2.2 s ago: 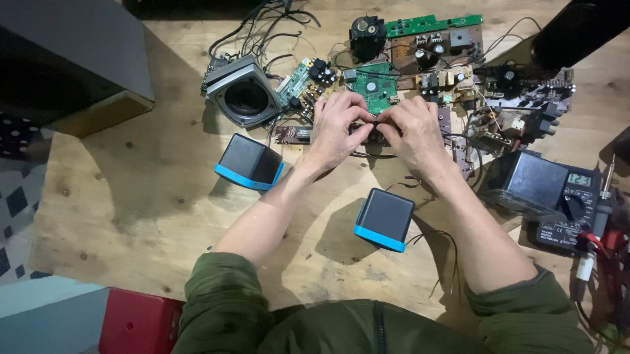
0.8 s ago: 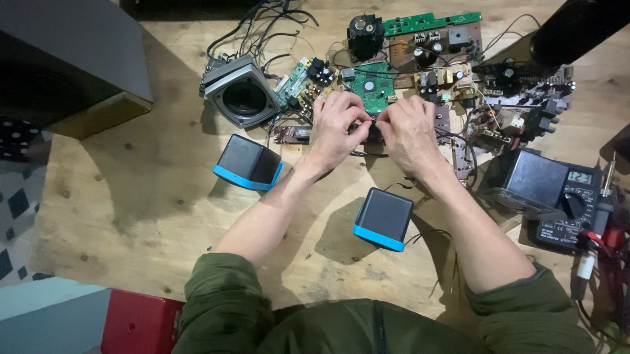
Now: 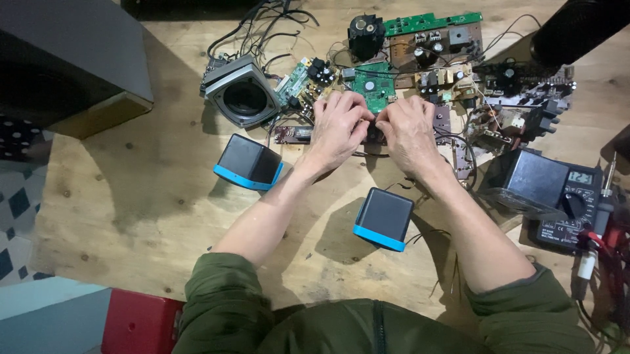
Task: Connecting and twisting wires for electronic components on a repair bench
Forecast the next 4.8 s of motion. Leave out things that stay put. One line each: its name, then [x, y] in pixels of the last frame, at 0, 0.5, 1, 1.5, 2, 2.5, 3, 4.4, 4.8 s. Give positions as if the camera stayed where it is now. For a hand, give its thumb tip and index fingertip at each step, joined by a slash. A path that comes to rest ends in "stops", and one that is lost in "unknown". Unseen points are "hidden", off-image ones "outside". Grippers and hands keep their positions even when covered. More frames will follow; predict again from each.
thin black speaker wire: [374, 121] [375, 120] [373, 121] [373, 121] [375, 119] [383, 116] [391, 115] stops
left hand: [367, 124]/[369, 122] [367, 123]/[369, 121] [368, 123]/[367, 123] [368, 124]/[369, 123] [369, 124]/[367, 123] [371, 124]/[370, 120] [387, 119]/[384, 111] [391, 112]/[387, 113] [390, 110]/[385, 112]
right hand: [375, 125]/[382, 123] [377, 124]/[383, 123] [375, 124]/[380, 121] [374, 122]/[380, 122] [379, 118]/[386, 118] [395, 118]/[397, 112] stops

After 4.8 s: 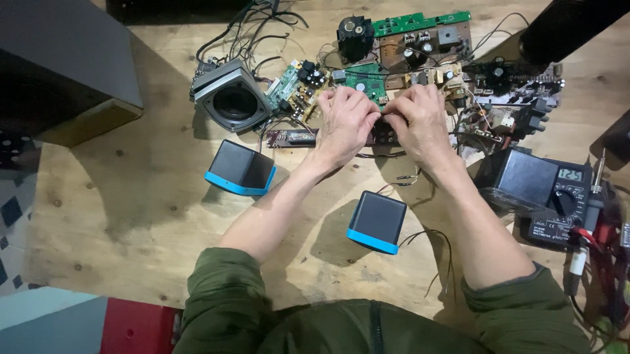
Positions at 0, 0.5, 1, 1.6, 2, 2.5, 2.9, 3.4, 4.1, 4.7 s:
thin black speaker wire: [382, 114] [382, 113] [382, 114] [393, 90] [383, 105] [377, 115] [381, 114] [379, 116] [383, 112] [379, 116]
left hand: [380, 112]/[375, 114] [379, 115]/[375, 116] [378, 116]/[376, 115] [370, 105]/[372, 96] [362, 108]/[362, 104] [371, 116]/[366, 114] [375, 116]/[371, 115] [377, 117]/[373, 116] [362, 102]/[367, 99] [377, 117]/[373, 115]
right hand: [386, 116]/[388, 113] [385, 116]/[388, 112] [385, 116]/[388, 115] [411, 92]/[406, 94] [402, 105]/[401, 104] [383, 115]/[388, 114] [388, 110]/[390, 110] [381, 117]/[384, 115] [386, 113]/[389, 110] [382, 116]/[385, 116]

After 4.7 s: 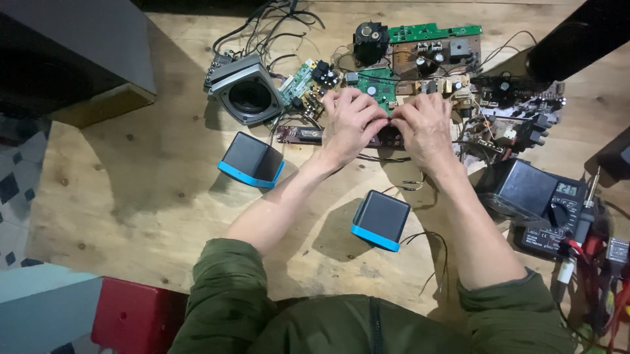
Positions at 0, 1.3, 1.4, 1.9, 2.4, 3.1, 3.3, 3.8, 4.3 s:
thin black speaker wire: [390, 119] [390, 118] [390, 118] [390, 119] [390, 119] [388, 117] [393, 117] [378, 126] [377, 127]
left hand: [388, 120]/[384, 118] [388, 118]/[383, 119] [388, 117]/[383, 119] [390, 119]/[385, 119] [387, 119]/[384, 120] [381, 112]/[381, 106] [370, 105]/[372, 101] [375, 128]/[371, 123] [373, 129]/[369, 125]
right hand: [392, 119]/[395, 119] [393, 119]/[395, 118] [392, 121]/[395, 117] [392, 119]/[396, 119] [392, 120]/[395, 119] [394, 119]/[399, 119] [401, 120]/[402, 114] [379, 134]/[385, 128] [379, 131]/[385, 130]

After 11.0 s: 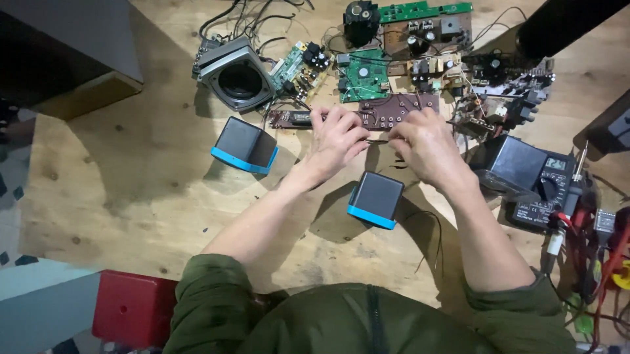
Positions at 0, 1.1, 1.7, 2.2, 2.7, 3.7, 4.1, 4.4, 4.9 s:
thin black speaker wire: [379, 141] [390, 131] [373, 106] [363, 92] [371, 53] [436, 94] [416, 95] [395, 102] [391, 114]
left hand: [370, 141]/[365, 135] [333, 149]/[334, 135] [383, 146]/[381, 130] [374, 81]/[388, 82] [323, 51]/[341, 46] [396, 133]/[392, 135] [391, 131]/[389, 131] [394, 128]/[389, 129] [389, 144]/[391, 128]
right hand: [392, 143]/[394, 137] [404, 126]/[411, 122] [379, 106]/[383, 109] [467, 79]/[470, 65] [430, 93]/[429, 98] [453, 76]/[450, 73] [422, 101]/[428, 82] [407, 113]/[399, 105] [396, 132]/[399, 129]

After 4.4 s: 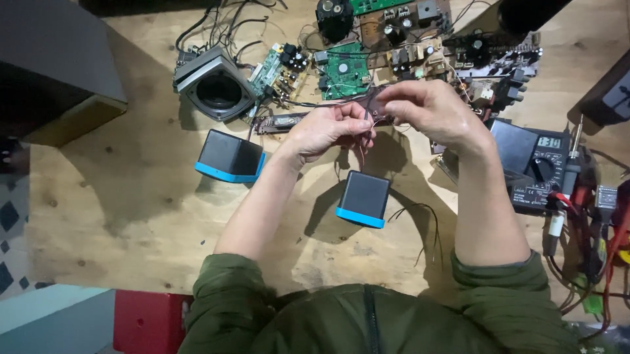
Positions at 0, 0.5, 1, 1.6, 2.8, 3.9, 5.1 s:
thin black speaker wire: [372, 96] [370, 110] [369, 117] [371, 115] [371, 107] [366, 95] [368, 88]
left hand: [373, 124]/[369, 125] [371, 140]/[372, 123] [369, 142]/[372, 123] [371, 142]/[372, 119] [369, 127]/[372, 111] [362, 105]/[360, 100] [344, 104]/[341, 96]
right hand: [384, 107]/[376, 99] [376, 128]/[378, 124] [370, 134]/[373, 133] [367, 128]/[372, 130] [375, 113]/[374, 119] [380, 117]/[382, 120] [408, 125]/[411, 128]

